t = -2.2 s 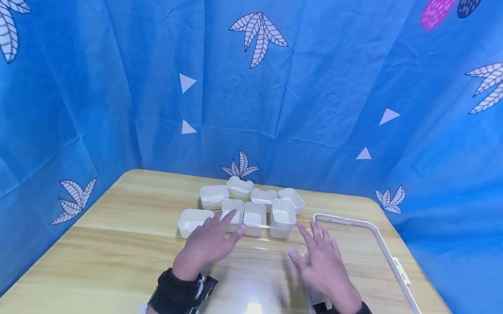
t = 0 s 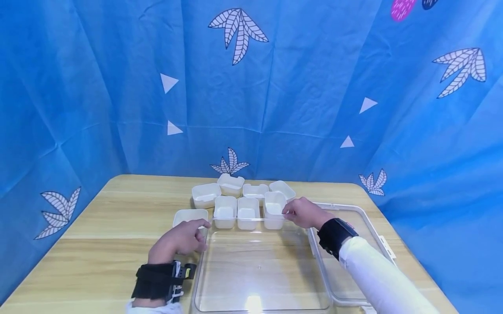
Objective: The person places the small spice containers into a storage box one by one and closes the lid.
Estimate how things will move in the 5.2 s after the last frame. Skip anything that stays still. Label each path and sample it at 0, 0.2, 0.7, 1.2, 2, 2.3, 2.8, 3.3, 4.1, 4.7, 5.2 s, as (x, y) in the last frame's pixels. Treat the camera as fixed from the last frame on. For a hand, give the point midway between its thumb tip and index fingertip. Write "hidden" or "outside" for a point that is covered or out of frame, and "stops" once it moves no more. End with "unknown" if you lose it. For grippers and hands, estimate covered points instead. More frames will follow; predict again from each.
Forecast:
small white plastic container: (274, 204) (274, 204) (274, 204) (274, 203) (275, 201) (277, 200) (279, 198) (286, 202) (295, 211) (294, 220) (288, 226)
right hand: (279, 217) (279, 218) (280, 215) (280, 213) (282, 211) (283, 209) (286, 204) (292, 207) (302, 221) (298, 229) (293, 232)

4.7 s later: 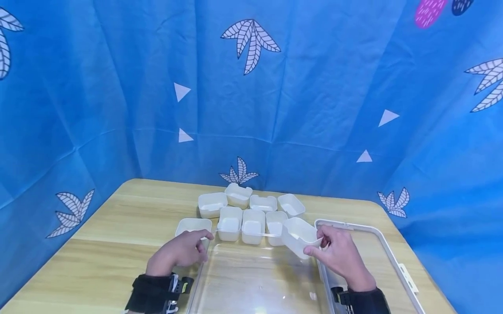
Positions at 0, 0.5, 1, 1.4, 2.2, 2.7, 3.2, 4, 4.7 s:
small white plastic container: (300, 237) (294, 243) (295, 244) (297, 247) (298, 255) stops
right hand: (305, 248) (300, 251) (302, 249) (304, 253) (306, 261) (308, 264) (310, 266) (308, 260) (329, 245)

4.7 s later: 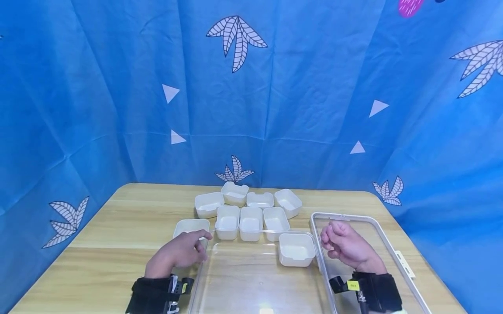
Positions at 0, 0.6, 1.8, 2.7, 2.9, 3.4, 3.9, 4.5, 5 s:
left hand: (202, 249) (202, 249) (207, 233) stops
right hand: (323, 237) (368, 220) (310, 205) (295, 204) (295, 205) (295, 209) (297, 211) (299, 207) (300, 205)

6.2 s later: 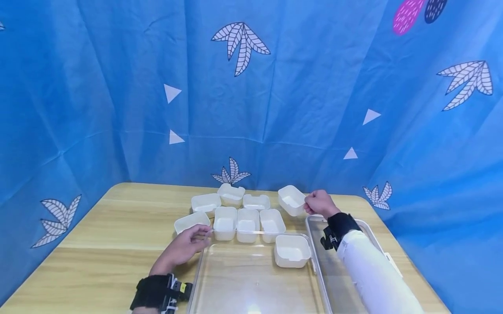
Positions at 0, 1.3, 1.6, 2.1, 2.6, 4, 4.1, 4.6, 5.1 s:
small white plastic container: (292, 200) (297, 202) (299, 202) (300, 203) (302, 204) (309, 211) (309, 211) (307, 216) (306, 220)
right hand: (300, 202) (307, 202) (309, 202) (311, 203) (314, 204) (321, 209) (321, 209) (321, 213) (319, 217)

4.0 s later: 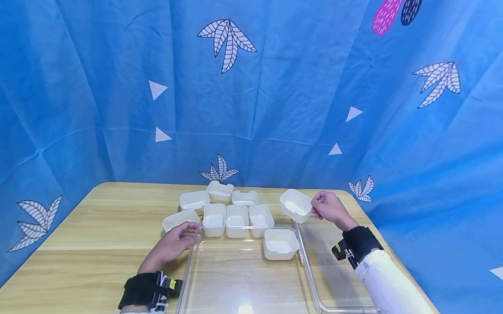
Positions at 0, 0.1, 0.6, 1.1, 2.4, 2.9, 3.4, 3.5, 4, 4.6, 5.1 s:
small white plastic container: (296, 206) (296, 205) (294, 211) (294, 215) (292, 228) (292, 231) (291, 238) (291, 240) (291, 247) (289, 253) (288, 261)
right hand: (307, 204) (307, 204) (307, 207) (306, 211) (303, 221) (302, 224) (301, 229) (301, 231) (299, 237) (297, 243) (294, 248)

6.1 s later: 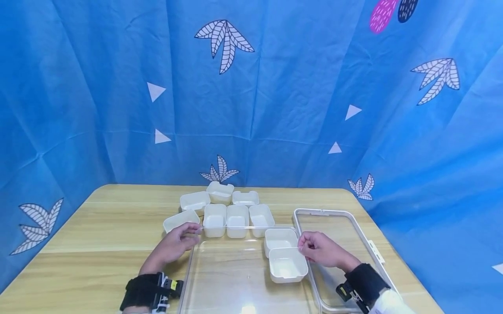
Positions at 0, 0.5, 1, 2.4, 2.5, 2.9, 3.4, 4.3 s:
right hand: (294, 252) (293, 252) (294, 252) (293, 254) (293, 253) (292, 242) (281, 226) (269, 221)

